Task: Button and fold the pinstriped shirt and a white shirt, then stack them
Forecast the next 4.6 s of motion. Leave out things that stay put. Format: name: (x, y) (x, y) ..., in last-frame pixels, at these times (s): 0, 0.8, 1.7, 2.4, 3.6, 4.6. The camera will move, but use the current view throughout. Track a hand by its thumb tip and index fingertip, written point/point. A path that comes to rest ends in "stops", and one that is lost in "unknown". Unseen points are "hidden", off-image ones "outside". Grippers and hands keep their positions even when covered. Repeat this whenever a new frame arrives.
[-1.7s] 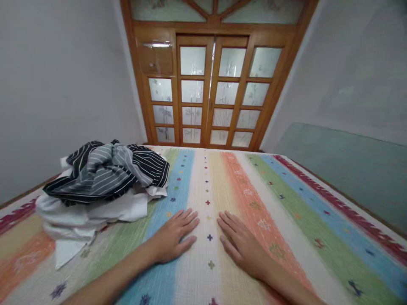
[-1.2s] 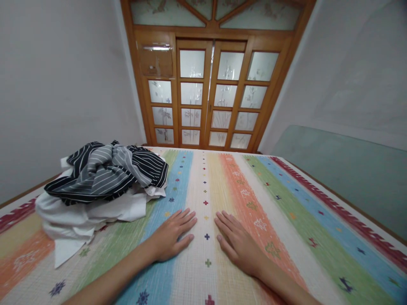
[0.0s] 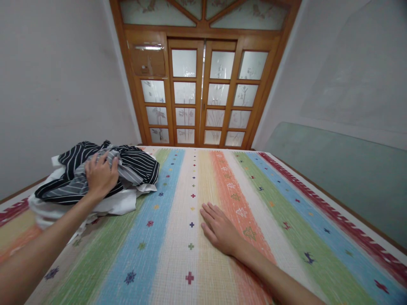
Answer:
black pinstriped shirt: (102, 174) (148, 197) (205, 216) (204, 229) (203, 218) (203, 220)
left hand: (117, 160)/(114, 158) (226, 225)/(223, 235) (166, 196)/(165, 188) unknown
right hand: (203, 226)/(198, 211) (225, 200)/(212, 194) (265, 197)/(262, 193) (209, 187)/(211, 177) (204, 195)/(206, 182) (218, 189)/(217, 184)

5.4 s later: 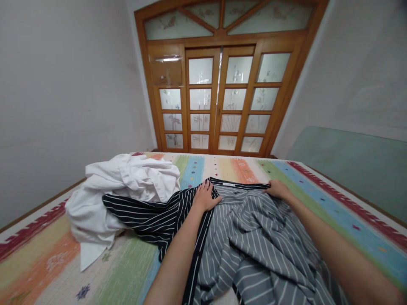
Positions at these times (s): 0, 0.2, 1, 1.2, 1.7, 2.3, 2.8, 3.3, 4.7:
black pinstriped shirt: (232, 233) (231, 234) (229, 237) (230, 239) (228, 235) (226, 236) (229, 238) (225, 235) (225, 219)
left hand: (222, 197)/(213, 184) (222, 197)/(212, 184) (209, 191)/(211, 182) (211, 193)/(213, 184) (210, 189)/(210, 181) (210, 187)/(207, 189) (209, 198)/(206, 190) (211, 194)/(209, 189) (210, 192)/(208, 185)
right hand: (263, 191)/(266, 190) (264, 188)/(267, 187) (242, 195)/(234, 191) (242, 198)/(235, 193) (233, 190)/(228, 184) (232, 189)/(230, 181) (233, 195)/(233, 190) (231, 193)/(232, 184) (229, 183)/(232, 177)

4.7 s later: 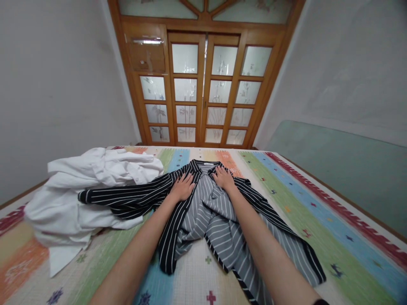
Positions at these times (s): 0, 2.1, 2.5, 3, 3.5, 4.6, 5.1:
black pinstriped shirt: (209, 208) (211, 214) (217, 216) (210, 219) (212, 226) (211, 222) (207, 219)
left hand: (194, 184)/(193, 177) (180, 247)/(174, 210) (170, 212)/(174, 204) (124, 215)/(123, 210) (148, 230)/(146, 224) (221, 176)/(213, 174) (207, 154)/(209, 152)
right hand: (213, 174)/(216, 168) (305, 246)/(289, 236) (317, 262)/(309, 249) (333, 247)/(331, 251) (335, 219)/(311, 210) outside unknown

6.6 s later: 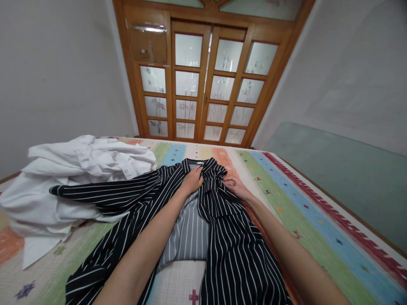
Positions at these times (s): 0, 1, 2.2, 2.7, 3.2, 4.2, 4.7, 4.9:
left hand: (201, 176)/(204, 167) (200, 176)/(202, 163) (199, 176)/(201, 163) (198, 176)/(200, 162) (199, 176)/(200, 162) (198, 172)/(200, 168) (194, 174)/(195, 176) (194, 174)/(195, 175)
right hand: (223, 185)/(223, 182) (245, 168)/(245, 177) (244, 166)/(250, 171) (245, 168)/(253, 174) (272, 191)/(272, 189) (273, 186)/(275, 184) (206, 177)/(207, 170) (204, 176)/(208, 169)

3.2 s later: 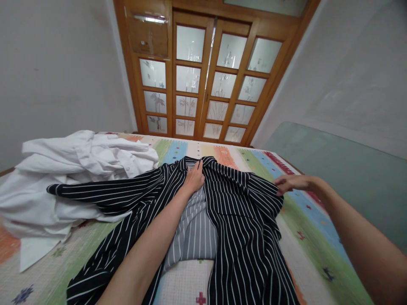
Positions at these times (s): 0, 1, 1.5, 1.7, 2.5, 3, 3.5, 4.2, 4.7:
black pinstriped shirt: (200, 217) (199, 217) (198, 217) (197, 217) (194, 211) stops
left hand: (202, 175)/(203, 161) (201, 171)/(203, 167) (197, 173)/(197, 175) (197, 173)/(198, 174) (177, 164)/(178, 166) (183, 168)/(179, 163) (184, 165)/(181, 163) (186, 167)/(186, 169) unknown
right hand: (277, 192)/(276, 190) (277, 186)/(278, 185) (209, 176)/(209, 169) (207, 175)/(210, 168) (213, 175)/(211, 171) (214, 175)/(213, 174) (215, 174)/(217, 167) (216, 175)/(217, 171) (213, 174)/(217, 167)

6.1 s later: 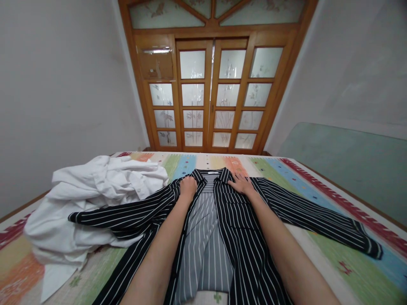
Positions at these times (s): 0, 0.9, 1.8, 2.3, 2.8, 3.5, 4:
black pinstriped shirt: (207, 229) (210, 230) (210, 237) (212, 244) (212, 258) (210, 283) (205, 280)
left hand: (192, 180)/(192, 182) (192, 182)/(190, 172) (111, 303)/(126, 261) (111, 254)/(117, 241) (94, 255)/(97, 243) (155, 274)/(150, 277) (182, 274)/(168, 279)
right hand: (228, 181)/(232, 174) (234, 196)/(228, 198) unknown

